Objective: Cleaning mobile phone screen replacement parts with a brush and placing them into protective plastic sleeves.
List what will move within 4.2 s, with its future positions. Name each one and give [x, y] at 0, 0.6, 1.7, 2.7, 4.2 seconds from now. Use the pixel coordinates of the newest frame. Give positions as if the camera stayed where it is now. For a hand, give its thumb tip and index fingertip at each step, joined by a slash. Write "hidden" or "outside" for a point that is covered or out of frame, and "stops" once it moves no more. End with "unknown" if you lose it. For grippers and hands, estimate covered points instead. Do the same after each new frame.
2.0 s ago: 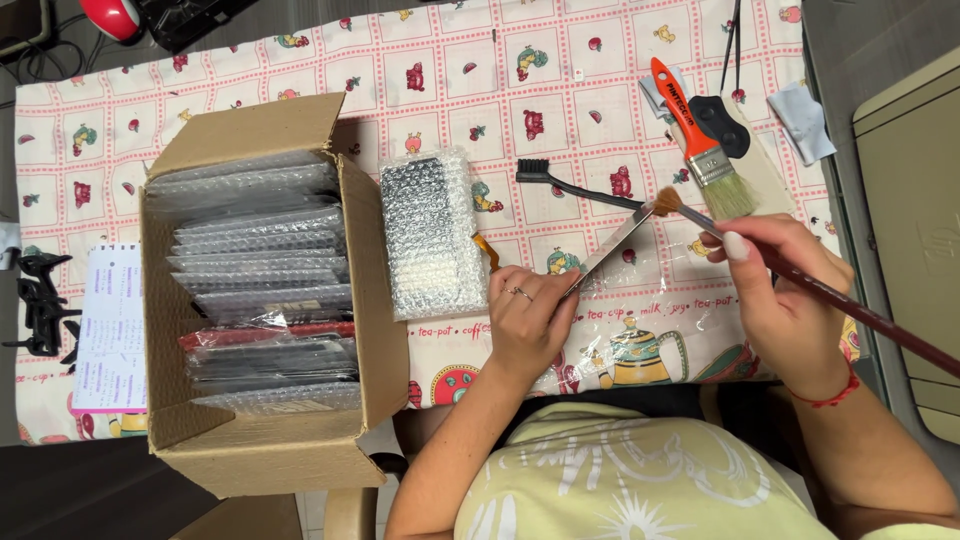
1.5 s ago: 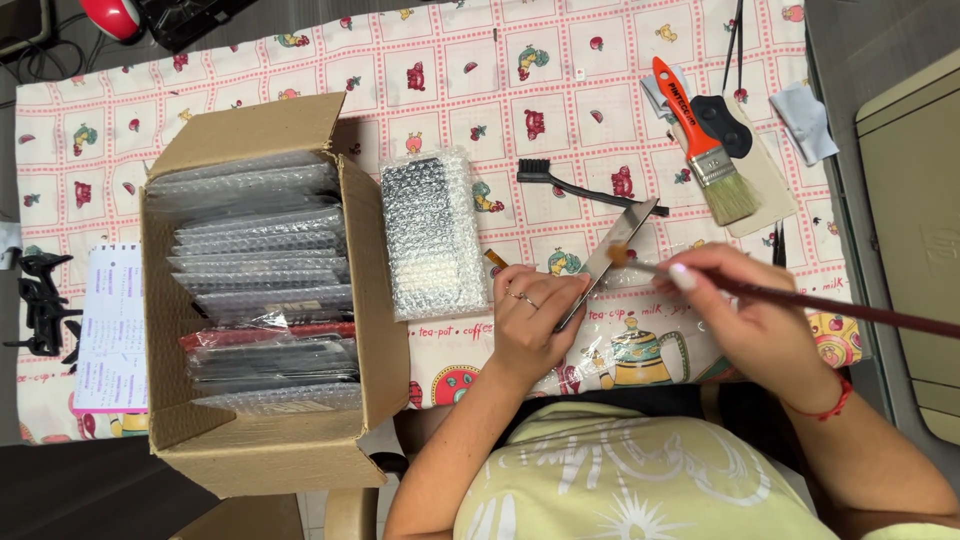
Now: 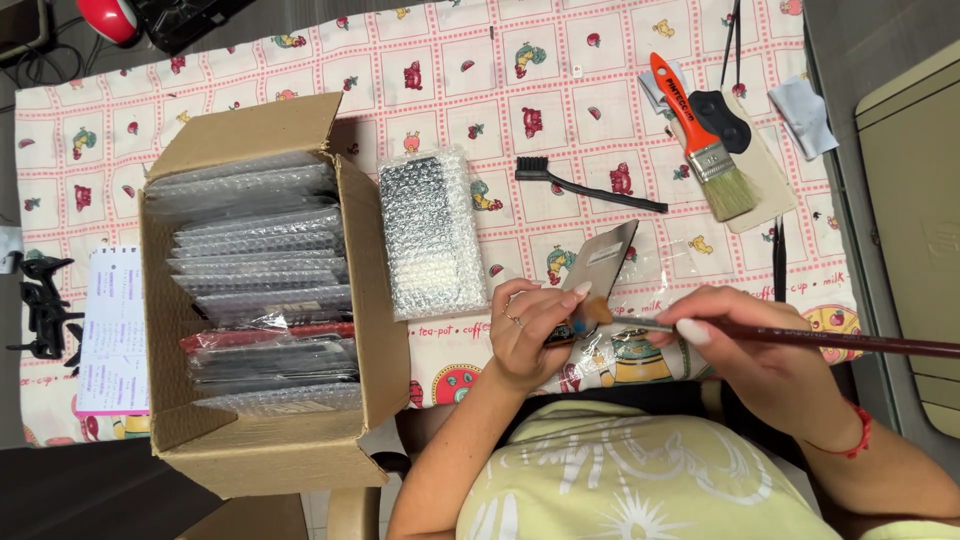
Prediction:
black phone screen panel: [593, 279] [589, 279] [582, 323] [590, 290] [604, 272]
thin maroon-handled artist brush: [780, 336] [802, 245] [788, 319] [801, 302] [818, 263]
left hand: [568, 323]/[571, 303] [568, 314]/[573, 303] [576, 340]/[597, 317] [555, 308]/[580, 275] [540, 296]/[578, 261]
right hand: [689, 328]/[663, 324] [685, 229]/[671, 233] [686, 317]/[662, 309] [734, 286]/[713, 274] [754, 235]/[734, 235]

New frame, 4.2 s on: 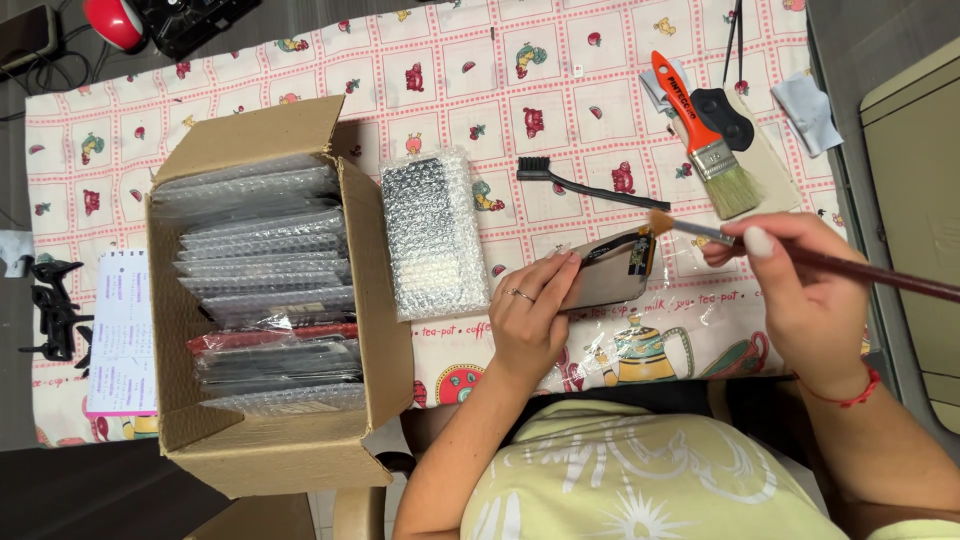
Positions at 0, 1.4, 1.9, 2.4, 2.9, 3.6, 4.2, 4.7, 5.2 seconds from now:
black phone screen panel: [603, 272] [584, 248] [584, 252] [597, 265] [606, 271] [600, 265] [577, 245] [589, 250] [580, 247]
thin maroon-handled artist brush: [818, 261] [769, 368] [772, 328] [768, 321] [752, 331] [782, 294] [724, 332] [734, 312] [786, 260]
left hand: [540, 296]/[577, 261] [572, 280]/[578, 267] [532, 259]/[593, 249] [555, 266]/[608, 259] [562, 270]/[614, 272] [557, 266]/[607, 263] [529, 253]/[590, 240] [548, 259]/[606, 262] [547, 261]/[579, 239]
right hand: [752, 234]/[733, 233] [693, 297]/[684, 275] [694, 287]/[674, 267] [709, 270]/[689, 253] [668, 296]/[650, 291] [701, 273]/[679, 282] [644, 316]/[628, 313] [647, 304]/[631, 299] [733, 255]/[724, 280]

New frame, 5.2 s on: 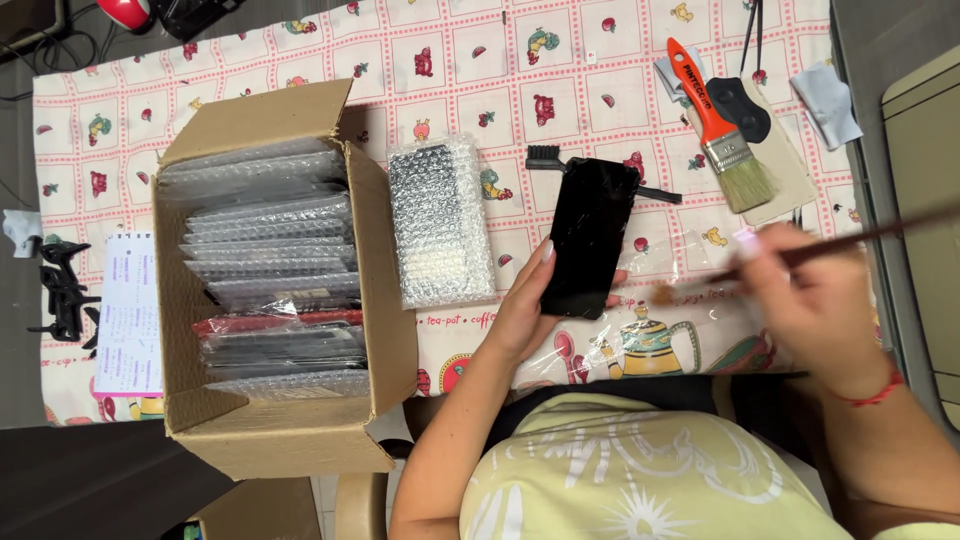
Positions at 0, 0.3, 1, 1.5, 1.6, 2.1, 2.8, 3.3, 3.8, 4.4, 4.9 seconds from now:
black phone screen panel: [588, 237] [584, 240] [609, 285] [664, 220] [681, 207] [835, 159] [792, 174] [783, 173] [745, 202] [683, 309] [685, 294]
thin maroon-handled artist brush: [802, 252] [755, 212] [717, 164] stops
clear plastic sleeve: [642, 303] [642, 303] [642, 303] [642, 303] [642, 303] [660, 321] [597, 204] [623, 206] [582, 174] [546, 165] [548, 162]
left hand: [553, 250]/[587, 229] [554, 253]/[574, 221] [544, 272]/[604, 258] [613, 230]/[638, 202] [629, 221]/[656, 201] [669, 293]/[642, 249] [565, 174]/[555, 192] [589, 237]/[603, 223] [582, 212]/[589, 196] [571, 197]/[572, 182] [577, 198]/[577, 185]
right hand: [744, 248]/[735, 274] [726, 235]/[772, 254] [622, 335]/[603, 274] [702, 209]/[681, 179] [723, 194]/[696, 179] [894, 139]/[876, 129] [846, 147]/[826, 144] [833, 148]/[816, 141] [789, 171]/[773, 164] [669, 263]/[647, 285] [672, 251]/[647, 265]

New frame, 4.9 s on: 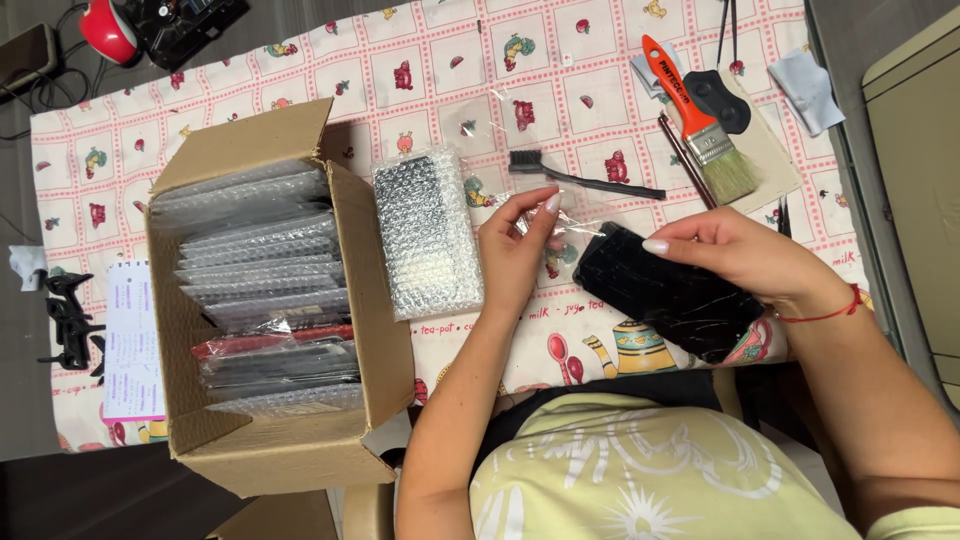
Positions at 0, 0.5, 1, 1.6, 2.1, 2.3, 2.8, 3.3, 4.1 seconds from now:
black phone screen panel: [667, 293] [654, 262] [631, 241] [609, 225] [600, 224] [601, 225] [591, 215] [617, 254] [623, 330]
clear plastic sleeve: [518, 172] [537, 184] [544, 182] [545, 166] [564, 175] [565, 178] [576, 191] [608, 236] [674, 334]
left hand: [554, 204]/[554, 190] [585, 226]/[577, 193] [576, 227]/[574, 190] [580, 235]/[583, 197] [583, 247]/[591, 207] [585, 247]/[596, 213] [572, 242]/[602, 222] [604, 313]/[617, 247] [630, 372]/[636, 333]
right hand: [652, 250]/[630, 265] [660, 215]/[633, 219] [689, 271]/[640, 201] [686, 233]/[640, 196] [671, 221]/[635, 200] [672, 226]/[645, 202] [663, 246]/[651, 208] [693, 280]/[680, 250] [741, 342]/[770, 338]

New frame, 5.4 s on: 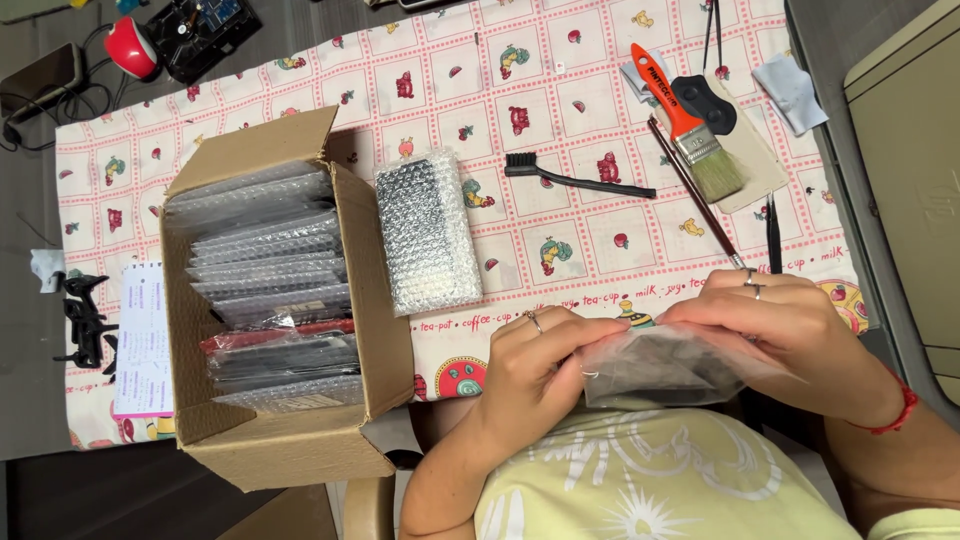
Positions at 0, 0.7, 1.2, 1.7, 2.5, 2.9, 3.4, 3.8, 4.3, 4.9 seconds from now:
black phone screen panel: [657, 368] [631, 355] [614, 317] [590, 305] [594, 295] [595, 291] [594, 285] [594, 296] [567, 250] [596, 272]
clear plastic sleeve: [672, 364] [650, 348] [628, 313] [596, 299] [594, 290] [595, 286] [594, 282] [593, 294] [566, 250] [591, 270]
left hand: [581, 338]/[622, 330] [572, 322]/[598, 309] [571, 283]/[584, 276] [580, 280]/[571, 225] [541, 249]/[570, 238] [540, 244]/[571, 241] [569, 267]/[563, 237] [574, 298]/[573, 245] [556, 290]/[508, 238] [538, 320]/[543, 282]
right hand: [687, 333]/[672, 319] [681, 311]/[670, 305] [659, 272]/[643, 274] [613, 250]/[599, 227] [628, 230]/[613, 228] [628, 225]/[622, 232] [664, 200]/[640, 185] [694, 173]/[708, 139] [689, 176]/[725, 161] [698, 200]/[689, 194]

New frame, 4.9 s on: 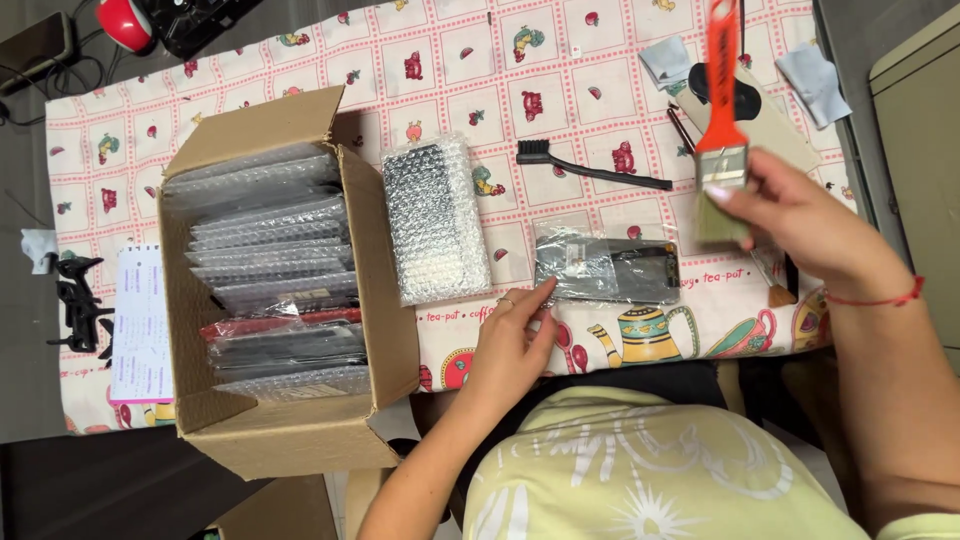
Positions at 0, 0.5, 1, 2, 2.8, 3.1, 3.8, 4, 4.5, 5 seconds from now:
black phone screen panel: [607, 268] [591, 283] [571, 261] stops
clear plastic sleeve: [603, 267] [587, 283] [567, 261] [568, 253] stops
wide orange-handled paintbrush: [722, 127] [656, 165] [660, 129] [627, 275] [685, 196] [609, 274] [676, 179] [626, 244] [607, 230] [656, 183]
left hand: [549, 317]/[554, 278] [550, 361]/[545, 317] [588, 374]/[592, 325] [570, 357]/[577, 339] [535, 353]/[583, 328] [557, 352]/[571, 334] [552, 352]/[576, 324] [552, 354]/[571, 320] [553, 365]/[574, 321] [552, 364]/[574, 320]
right hand: [717, 198]/[708, 191] [662, 227]/[646, 212] [628, 191]/[637, 164] [597, 311]/[596, 285] [635, 215]/[640, 211] [593, 309]/[588, 282] [632, 190]/[640, 174] [588, 273]/[589, 250] [579, 259]/[583, 236] [611, 211]/[617, 188]

